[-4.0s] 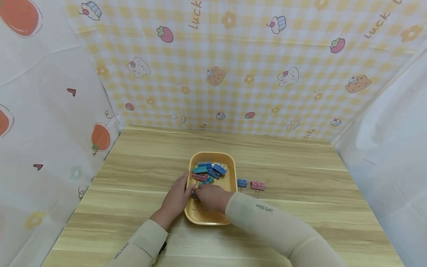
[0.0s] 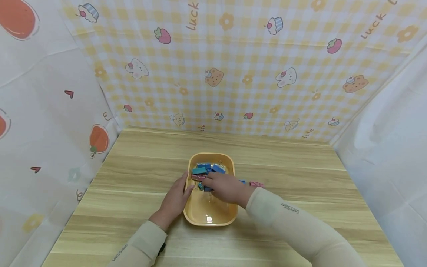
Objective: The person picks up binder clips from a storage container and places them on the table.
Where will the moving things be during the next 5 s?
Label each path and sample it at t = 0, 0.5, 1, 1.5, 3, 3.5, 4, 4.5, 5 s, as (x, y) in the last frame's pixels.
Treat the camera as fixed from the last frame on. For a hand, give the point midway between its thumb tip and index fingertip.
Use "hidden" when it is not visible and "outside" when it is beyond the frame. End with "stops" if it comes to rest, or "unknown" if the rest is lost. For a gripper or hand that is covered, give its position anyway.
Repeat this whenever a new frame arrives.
blue binder clip: (208, 188) (215, 180) (228, 173) (238, 171) (268, 177) (271, 182) (271, 186) stops
right hand: (204, 192) (211, 184) (223, 176) (233, 173) (265, 178) (267, 184) (268, 188) stops

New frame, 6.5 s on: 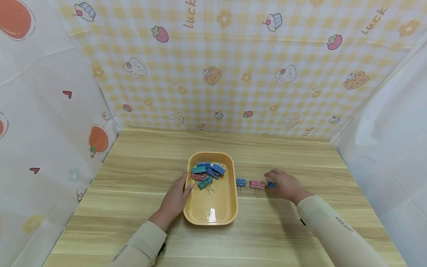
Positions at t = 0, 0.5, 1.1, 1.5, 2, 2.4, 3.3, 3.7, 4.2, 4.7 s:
right hand: (266, 184) (258, 176) (247, 171) (240, 168) (228, 169) (219, 174) (206, 189) (201, 189) (199, 189) (199, 192)

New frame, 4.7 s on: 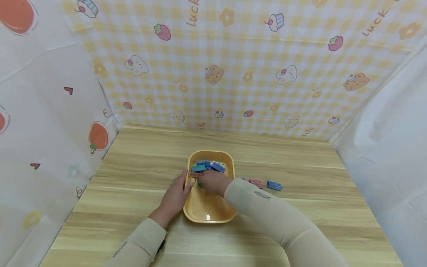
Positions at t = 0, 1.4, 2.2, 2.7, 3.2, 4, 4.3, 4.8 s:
teal binder clip: (201, 184) (200, 188) hidden hidden hidden (202, 193) stops

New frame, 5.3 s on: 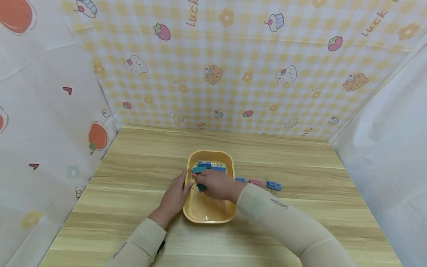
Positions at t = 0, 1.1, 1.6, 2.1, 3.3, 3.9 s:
teal binder clip: (202, 187) (219, 173) (230, 170) (242, 169) (266, 168) (276, 172)
right hand: (195, 188) (214, 176) (225, 173) (236, 171) (262, 170) (273, 174)

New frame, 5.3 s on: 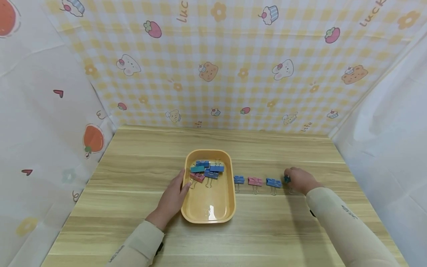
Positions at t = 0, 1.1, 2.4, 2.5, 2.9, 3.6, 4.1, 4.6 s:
right hand: (287, 183) (287, 186) (278, 168) (275, 165) (261, 159) (238, 159) (221, 162) (203, 170)

